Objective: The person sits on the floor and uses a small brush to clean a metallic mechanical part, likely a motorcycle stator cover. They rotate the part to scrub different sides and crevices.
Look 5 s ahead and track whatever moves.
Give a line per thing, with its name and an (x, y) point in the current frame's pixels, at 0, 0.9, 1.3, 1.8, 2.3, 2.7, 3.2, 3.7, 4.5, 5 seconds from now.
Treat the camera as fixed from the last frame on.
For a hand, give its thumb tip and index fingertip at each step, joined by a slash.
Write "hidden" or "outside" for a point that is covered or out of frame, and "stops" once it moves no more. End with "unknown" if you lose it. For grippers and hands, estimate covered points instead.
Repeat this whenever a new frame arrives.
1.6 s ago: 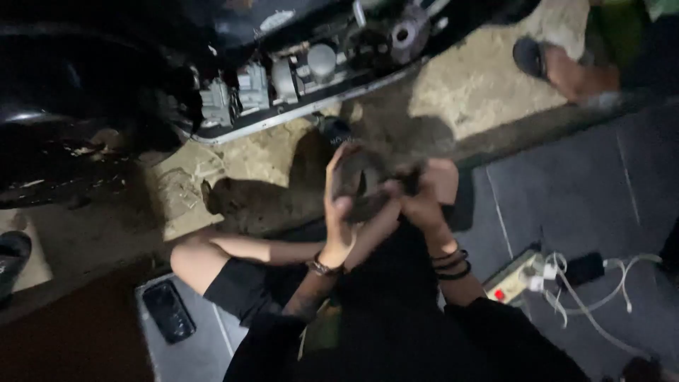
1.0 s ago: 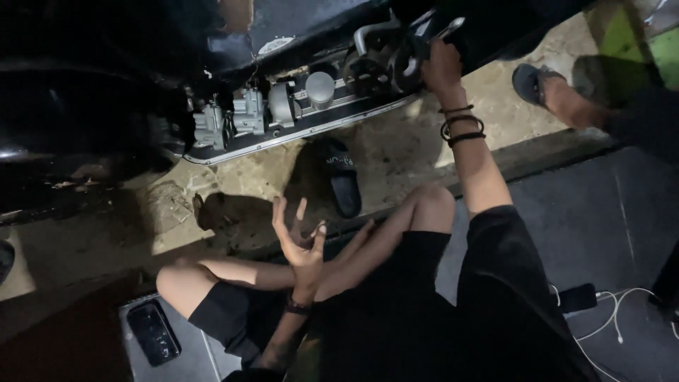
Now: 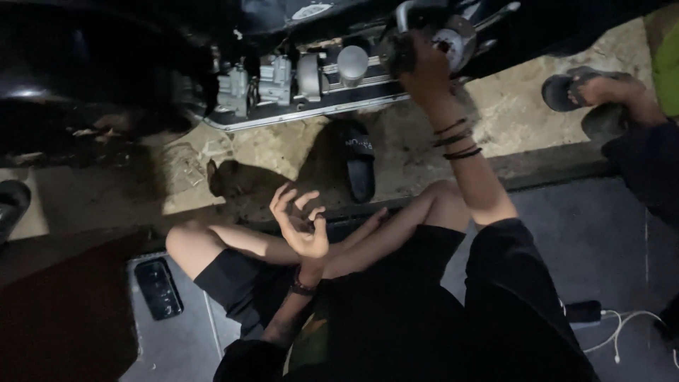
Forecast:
silver metal housing with pulley: (308, 76) (308, 84) (309, 243) (330, 328) (359, 311) (358, 315) (337, 312) (326, 338) (328, 354) (302, 339)
small blue-handled brush: hidden hidden hidden hidden (405, 278) (407, 299) (382, 322) (375, 305) (427, 278) (361, 282)
left hand: (317, 213)/(296, 193) (235, 246)/(193, 236) (334, 293)/(250, 197) (341, 374)/(308, 262) (372, 349)/(338, 254) (367, 362)/(336, 252) (349, 361)/(306, 247) outside/(317, 274) outside/(331, 303) (261, 364)/(325, 286)
right hand: (399, 65)/(404, 35) (301, 111)/(307, 57) (325, 287)/(321, 184) outside/(354, 289) (414, 280)/(417, 261) (409, 300)/(402, 298) (398, 329)/(380, 325) (371, 303)/(370, 293) (373, 328)/(388, 322) (365, 274)/(366, 271)

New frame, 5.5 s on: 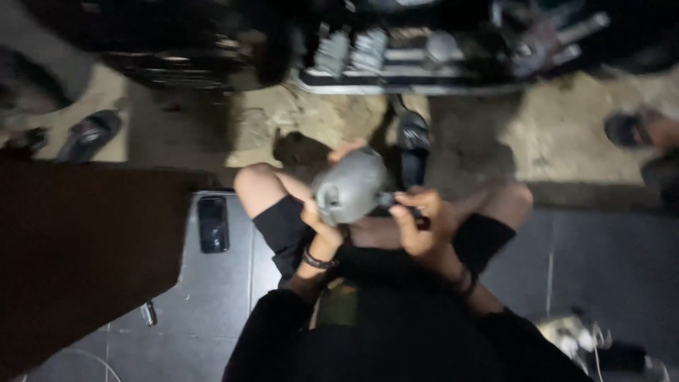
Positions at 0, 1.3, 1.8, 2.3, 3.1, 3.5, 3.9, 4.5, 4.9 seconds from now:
silver metal housing with pulley: (349, 187) (327, 196) (333, 190) (339, 204) (344, 187) (317, 187) (304, 185) (319, 185) (327, 185)
small blue-handled brush: (405, 206) (396, 173) (396, 193) (412, 187) (413, 192) (392, 195) (375, 201) (371, 178) (367, 194)
left hand: (319, 208)/(369, 153) (310, 215)/(338, 161) (312, 211)/(341, 159) (330, 234)/(358, 172) (330, 203)/(353, 156) (301, 206)/(328, 155) (291, 205)/(313, 152) (290, 200)/(321, 159) (304, 199)/(303, 152)
right hand: (394, 209)/(401, 202) (391, 168)/(392, 166) (387, 191)/(388, 188) (403, 180)/(406, 178) (403, 189)/(407, 183) (376, 195)/(378, 186) (356, 198)/(359, 193) (331, 217)/(349, 146) (321, 218)/(336, 149)

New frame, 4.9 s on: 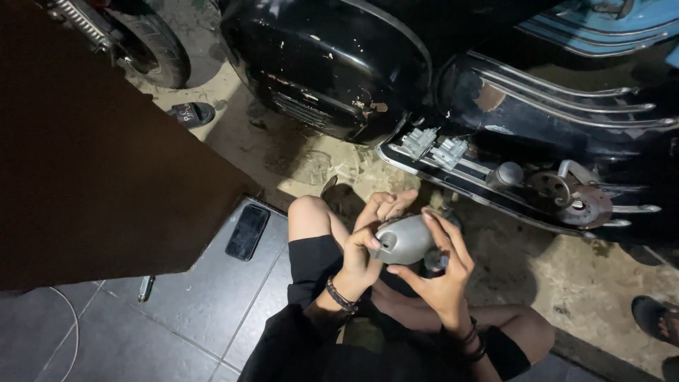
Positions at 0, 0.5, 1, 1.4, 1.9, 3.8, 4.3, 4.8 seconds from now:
silver metal housing with pulley: (404, 240) (422, 254) (420, 255) (453, 242) (428, 267) (443, 268) (494, 256) (470, 254)
small blue-handled brush: (437, 261) (438, 264) (456, 255) (479, 251) (465, 267) (472, 275) (480, 274) (544, 311)
left hand: (381, 243)/(394, 205) (431, 298)/(437, 228) (412, 353)/(389, 292) (437, 361)/(432, 264) (414, 368)/(386, 265) (412, 298)/(369, 230) (440, 336)/(460, 246) (457, 249)/(460, 246)
right hand: (387, 265)/(425, 214) (430, 265)/(442, 240) (434, 283)/(437, 231) (473, 273)/(470, 229) (446, 296)/(435, 237) (462, 298)/(464, 241) (455, 233)/(487, 243) (566, 330)/(528, 285)

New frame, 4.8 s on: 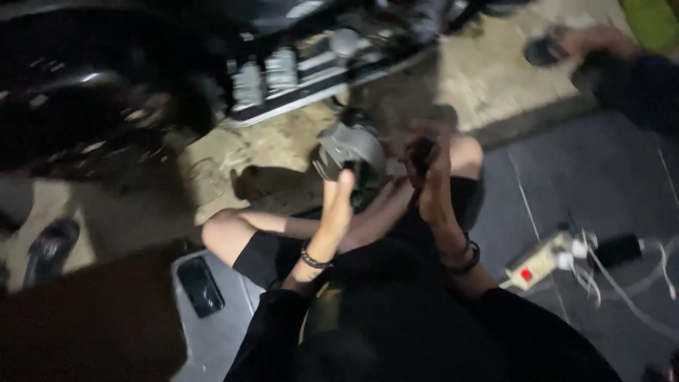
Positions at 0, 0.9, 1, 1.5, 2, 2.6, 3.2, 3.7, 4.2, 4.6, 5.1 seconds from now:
silver metal housing with pulley: (349, 155) (357, 152) (353, 155) (333, 160) (307, 168) (317, 193) (300, 192) (268, 182) (280, 217) (268, 239) (247, 250)
small blue-handled brush: (420, 159) (412, 187) (405, 186) (376, 200) (351, 206) (345, 183) (339, 191) (337, 199) (354, 206) (376, 200) (358, 206)
left hand: (333, 162)/(339, 154) (355, 177)/(350, 116) (373, 183)/(346, 121) (351, 191)/(329, 136) (286, 178)/(298, 141) (273, 190)/(276, 161) (258, 173)/(275, 135) (216, 169)/(238, 140) (309, 242)/(272, 179) (304, 266)/(265, 204) (272, 284)/(241, 217)
right hand: (437, 166)/(401, 145) (389, 183)/(392, 175) (378, 179)/(381, 176) (356, 197)/(360, 191) (357, 216)/(351, 197) (321, 223)/(308, 157) (318, 221)/(309, 162) (341, 207)/(330, 209) (335, 209)/(344, 224) (355, 212)/(368, 219) (336, 209)/(350, 211)

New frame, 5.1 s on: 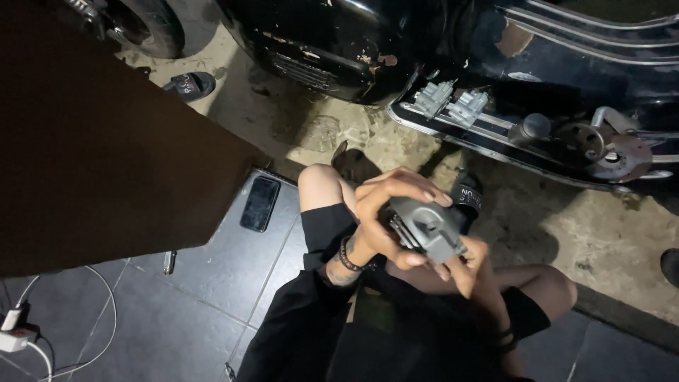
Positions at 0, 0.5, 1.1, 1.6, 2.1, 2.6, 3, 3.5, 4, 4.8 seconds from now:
silver metal housing with pulley: (424, 228) (410, 220) (365, 204) (357, 208) (387, 213) (395, 207) (393, 210) (379, 206) (397, 219) (396, 220)
small blue-handled brush: (462, 259) (449, 245) (405, 222) (401, 242) (447, 263) (449, 257) (448, 257) (444, 249) (449, 260) (448, 263)
left hand: (428, 268)/(437, 201) (395, 245)/(417, 188) (337, 230)/(370, 175) (316, 224)/(367, 182) (365, 240)/(402, 184) (370, 234)/(410, 180) (365, 229)/(409, 182) (360, 226)/(397, 177) (370, 229)/(412, 190) (370, 231)/(413, 191)
right hand: (440, 246)/(450, 256) (434, 235)/(432, 252) (404, 217)/(398, 221) (411, 249)/(400, 239) (433, 244)/(420, 232) (429, 229)/(415, 218) (431, 232)/(421, 222) (432, 234)/(421, 226) (427, 235)/(422, 226) (426, 236)/(414, 220)

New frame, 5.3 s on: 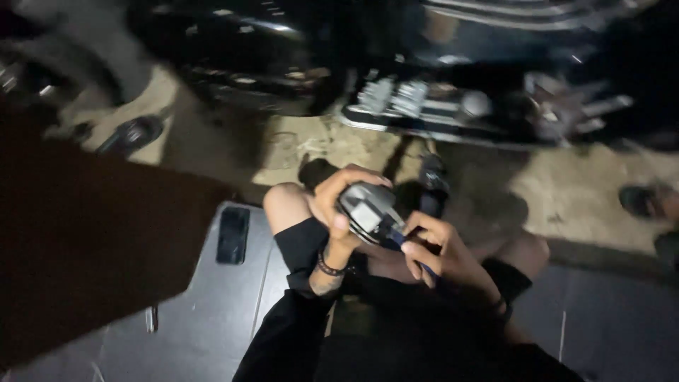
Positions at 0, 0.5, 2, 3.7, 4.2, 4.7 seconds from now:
silver metal housing with pulley: (368, 212) (470, 206) (445, 199) (443, 203) (453, 211) (451, 209)
small blue-handled brush: (414, 255) (480, 282) (503, 250) (510, 220) (541, 205) (518, 208)
left hand: (344, 230)/(387, 184) (462, 177)/(482, 185) (456, 213)/(447, 168) (446, 214)/(446, 175) (445, 216)/(461, 184) (440, 211)/(454, 178)
right hand: (403, 245)/(399, 235) (482, 277)/(479, 269) (470, 253)/(496, 224) (484, 210)/(495, 214) (520, 195)/(526, 210) (498, 220)/(492, 220)

